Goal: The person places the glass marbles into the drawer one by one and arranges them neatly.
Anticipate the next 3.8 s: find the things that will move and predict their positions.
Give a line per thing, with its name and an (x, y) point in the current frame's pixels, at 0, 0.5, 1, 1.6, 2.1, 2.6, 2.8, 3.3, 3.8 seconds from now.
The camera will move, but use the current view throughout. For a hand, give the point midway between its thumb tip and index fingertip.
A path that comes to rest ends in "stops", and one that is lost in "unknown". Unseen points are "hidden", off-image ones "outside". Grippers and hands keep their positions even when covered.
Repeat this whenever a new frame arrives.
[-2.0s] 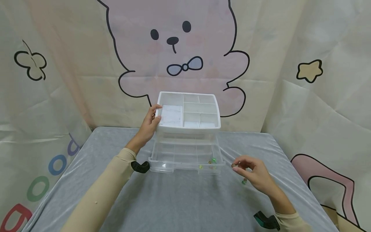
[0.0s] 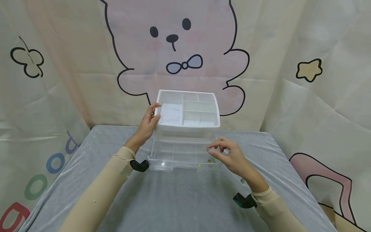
right hand: (211, 152) (212, 151) (219, 150) (232, 153) (238, 158) (240, 162) (241, 164) (245, 168) (248, 175)

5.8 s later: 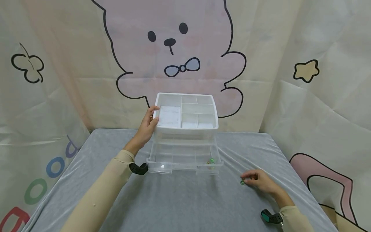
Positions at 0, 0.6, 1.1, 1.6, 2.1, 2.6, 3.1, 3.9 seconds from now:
orange-streaked glass marble: (243, 179) (243, 178) (244, 177) (246, 171) (245, 166) (240, 162) (235, 160) (226, 153)
right hand: (247, 181) (247, 179) (247, 178) (249, 172) (247, 167) (244, 165) (239, 162) (230, 155)

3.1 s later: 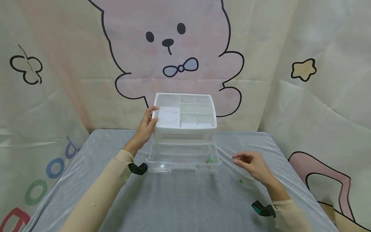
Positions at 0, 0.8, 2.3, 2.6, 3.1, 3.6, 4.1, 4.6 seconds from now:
orange-streaked glass marble: (234, 159) (224, 152) (205, 149) (205, 156) (204, 168) stops
right hand: (238, 161) (228, 154) (207, 151) (206, 152) (213, 149) (221, 149) (227, 152) (233, 157)

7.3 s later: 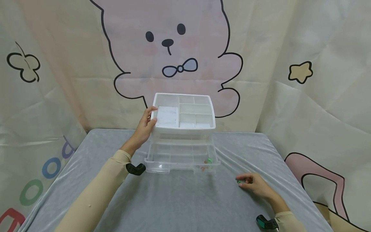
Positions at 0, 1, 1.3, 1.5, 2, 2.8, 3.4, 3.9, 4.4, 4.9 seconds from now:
green glass marble: (239, 182) (239, 182) (239, 182) (239, 182) (239, 180) (236, 173) (234, 168) (230, 161) (228, 155) (222, 151)
right hand: (240, 183) (241, 183) (241, 183) (240, 183) (241, 182) (239, 175) (236, 170) (233, 163) (231, 157) (225, 153)

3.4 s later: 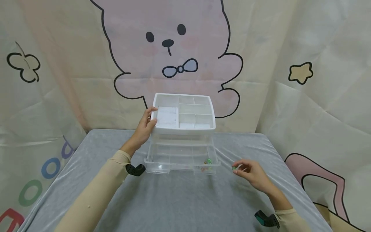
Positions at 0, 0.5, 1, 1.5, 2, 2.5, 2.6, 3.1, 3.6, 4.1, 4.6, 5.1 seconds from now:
green glass marble: (234, 168) (230, 162) (228, 156) (222, 152) (213, 148) (207, 148) (206, 147) (206, 161) (206, 161) hidden hidden hidden
right hand: (236, 171) (233, 164) (232, 158) (225, 154) (216, 150) (209, 150) (208, 150) (208, 150) (214, 150) (213, 153) (211, 159) (206, 167)

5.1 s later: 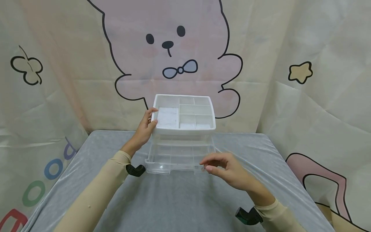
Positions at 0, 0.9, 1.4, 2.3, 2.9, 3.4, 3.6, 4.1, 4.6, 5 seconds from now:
clear plastic drawer: (183, 159) (183, 159) (183, 159) (183, 159) (183, 158) (182, 154) (182, 152) (182, 150) (182, 147) (182, 144)
right hand: (206, 167) (195, 180) (187, 183) (182, 170) (183, 167) (184, 162) (184, 160) (184, 157) (183, 154) (184, 151)

